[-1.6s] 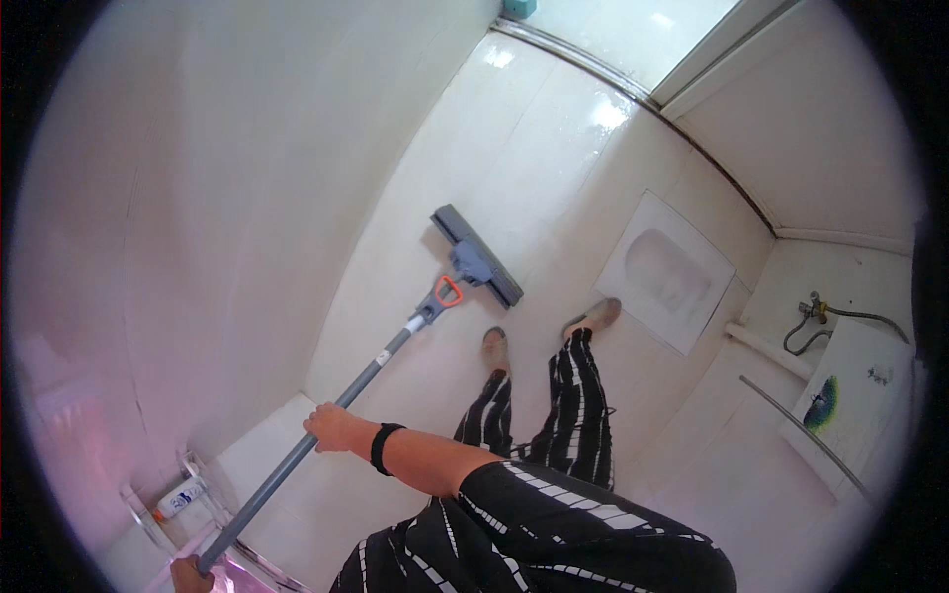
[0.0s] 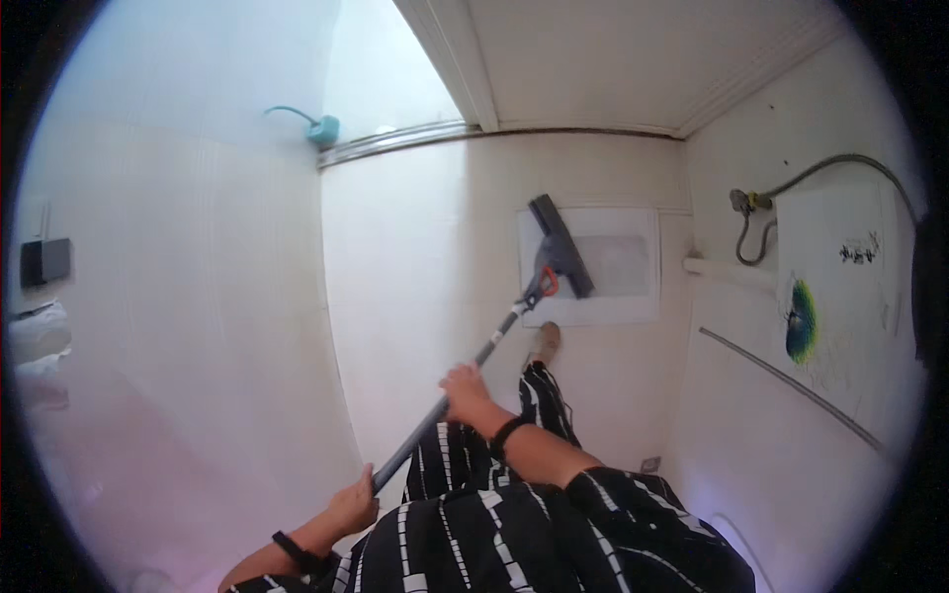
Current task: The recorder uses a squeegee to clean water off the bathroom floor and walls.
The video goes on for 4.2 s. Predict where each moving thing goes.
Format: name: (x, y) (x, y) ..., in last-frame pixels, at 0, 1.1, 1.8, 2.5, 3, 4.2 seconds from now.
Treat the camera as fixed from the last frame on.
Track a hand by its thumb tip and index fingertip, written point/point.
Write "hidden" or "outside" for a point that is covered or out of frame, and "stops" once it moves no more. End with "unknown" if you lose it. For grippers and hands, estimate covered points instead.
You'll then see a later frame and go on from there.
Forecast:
gray squeegee mop with orange lever: (501, 331) (480, 295) (484, 297) (497, 310) (501, 306) (565, 254)
left hand: (375, 499)/(363, 462) (429, 319)/(444, 343) (447, 337)/(442, 339) (467, 355)/(458, 362) (468, 357)/(460, 361) (511, 310)/(497, 307)
right hand: (441, 402)/(444, 382) (524, 299)/(525, 296) (455, 311)/(454, 312) (532, 268)/(551, 269) (542, 259)/(553, 267) (609, 273)/(605, 286)

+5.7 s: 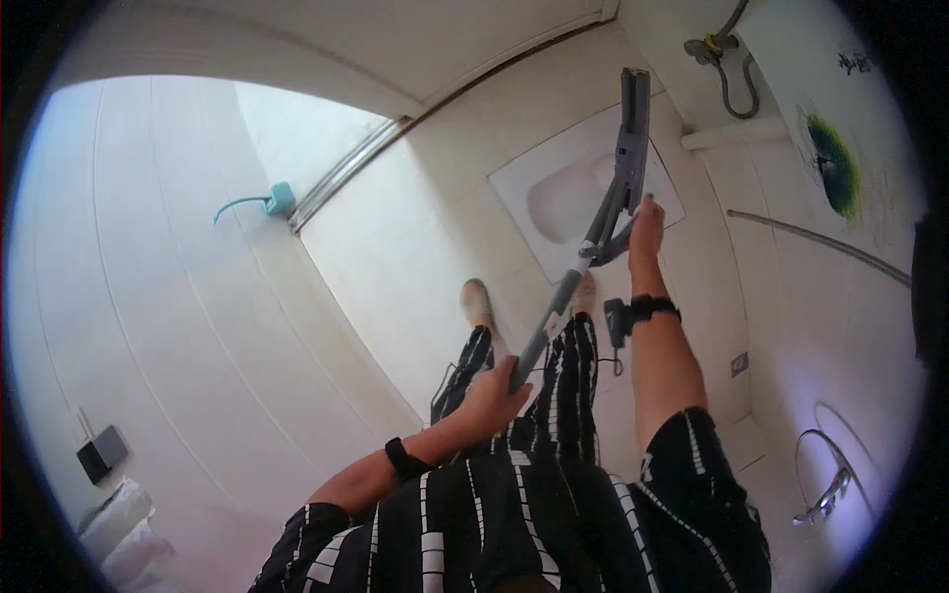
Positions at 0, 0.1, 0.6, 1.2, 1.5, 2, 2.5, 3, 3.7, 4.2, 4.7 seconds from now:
gray squeegee mop with orange lever: (578, 267) (580, 271) (562, 269) (585, 272) (558, 273) (576, 274) (560, 272) (567, 272) (553, 266) (559, 208) (516, 211)
left hand: (525, 382)/(513, 363) (528, 381)/(515, 364) (525, 368)/(512, 351) (533, 384)/(522, 365) (522, 368)/(509, 350) (523, 387)/(510, 361) (520, 369)/(506, 351) (519, 383)/(507, 357) (486, 377)/(487, 334) (463, 404)/(465, 350) (420, 314)/(414, 260)
right hand: (643, 192)/(641, 200) (663, 218)/(659, 221) (635, 254)/(654, 257) (647, 193)/(653, 202) (618, 296)/(631, 293) (629, 186)/(641, 192) (619, 296)/(631, 295) (594, 227)/(585, 233) (509, 291)/(511, 295) (538, 210)/(536, 220) (452, 278)/(457, 276)

